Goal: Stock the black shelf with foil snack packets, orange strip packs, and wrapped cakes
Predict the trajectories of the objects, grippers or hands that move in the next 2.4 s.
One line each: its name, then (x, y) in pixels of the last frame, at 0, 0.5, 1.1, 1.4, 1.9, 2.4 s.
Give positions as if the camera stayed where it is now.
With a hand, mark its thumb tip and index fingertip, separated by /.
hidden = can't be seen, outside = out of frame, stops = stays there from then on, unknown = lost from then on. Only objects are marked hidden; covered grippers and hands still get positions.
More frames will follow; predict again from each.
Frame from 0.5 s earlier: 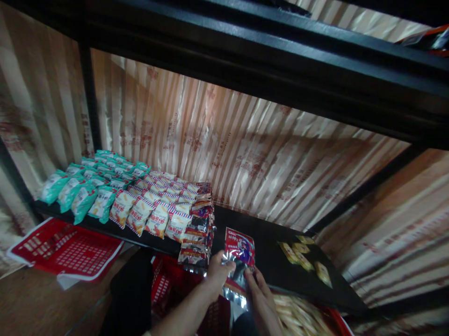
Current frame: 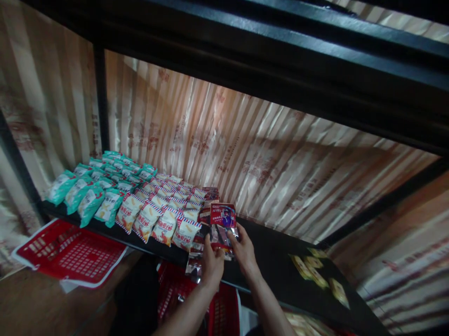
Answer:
red and silver foil snack packet: (223, 227) (215, 212) (211, 210) stops
right hand: (231, 231)/(233, 222) (220, 213)/(223, 206) (215, 209)/(221, 200) (214, 210)/(217, 203) (211, 210)/(213, 205) (212, 210)/(211, 204)

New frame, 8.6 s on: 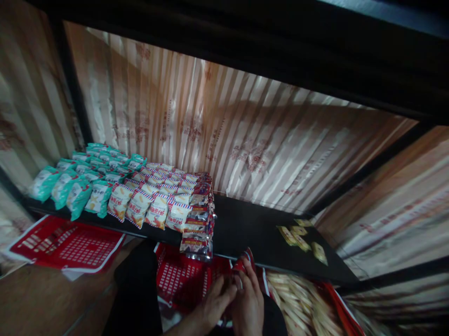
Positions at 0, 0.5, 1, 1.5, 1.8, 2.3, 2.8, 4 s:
red and silver foil snack packet: (241, 268) (222, 256) (222, 237) (211, 213) (207, 206) (203, 200) (200, 200) (199, 201)
left hand: (235, 286)/(237, 279) (220, 261)/(224, 260) (216, 241)/(217, 240) (205, 238)/(195, 224) (201, 237)/(194, 224) (198, 237)/(193, 223) (197, 236)/(189, 222) (195, 235)/(189, 221)
right hand: (240, 272)/(243, 259) (236, 261)/(253, 248) (226, 247)/(236, 238) (215, 218)/(218, 213) (210, 211)/(212, 205) (205, 206)/(205, 201) (200, 205)/(201, 200) (200, 207)/(201, 200)

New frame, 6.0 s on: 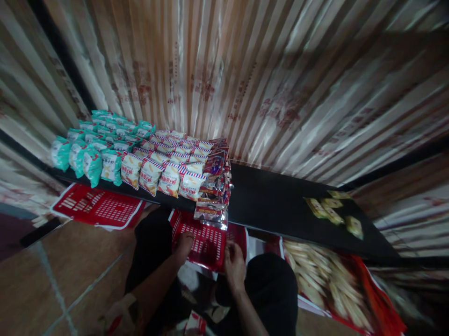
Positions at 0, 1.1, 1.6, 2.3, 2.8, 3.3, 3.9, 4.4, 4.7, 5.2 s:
red and silver foil snack packet: hidden (209, 247) (215, 247) (234, 253) (242, 244) (260, 233) (267, 233) (250, 217) (243, 212) (242, 213)
right hand: (228, 247)/(227, 244) (205, 239)/(206, 243) (222, 240)/(219, 241) (254, 240)/(246, 237) (271, 241)/(274, 233) (259, 251)/(258, 235) (252, 245)/(246, 236) (248, 226)/(246, 221) (242, 216)/(239, 216) (238, 227)/(236, 224)

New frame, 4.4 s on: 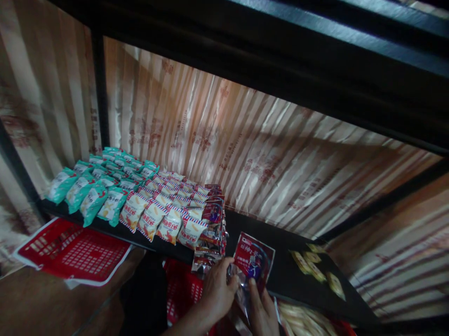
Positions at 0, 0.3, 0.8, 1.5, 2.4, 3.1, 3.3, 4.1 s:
red and silver foil snack packet: (249, 272) (243, 265) (243, 267) (232, 245) (215, 223) stops
left hand: (233, 279)/(234, 261) (228, 274)/(228, 257) (226, 275)/(226, 258) (221, 273)/(223, 258) (212, 256)/(209, 242) (207, 257)/(205, 243) (209, 259)/(205, 244) (209, 266)/(206, 246)
right hand: (249, 282)/(244, 277) (244, 271)/(238, 271) (240, 284)/(236, 280) (233, 259)/(228, 261) (218, 234)/(219, 221) (211, 230)/(216, 216) (213, 231)/(216, 216) (216, 231)/(220, 215)

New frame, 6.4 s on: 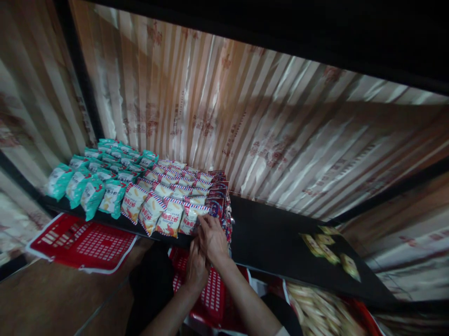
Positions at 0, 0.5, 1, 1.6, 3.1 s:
left hand: (208, 253)/(208, 237) (204, 252)/(205, 240) (203, 262)/(202, 245) (174, 248)/(179, 235) (169, 221)/(164, 208)
right hand: (203, 227)/(197, 216) (203, 229)/(199, 219) (201, 235)/(197, 221) (188, 235)/(186, 219) (189, 235)/(183, 219)

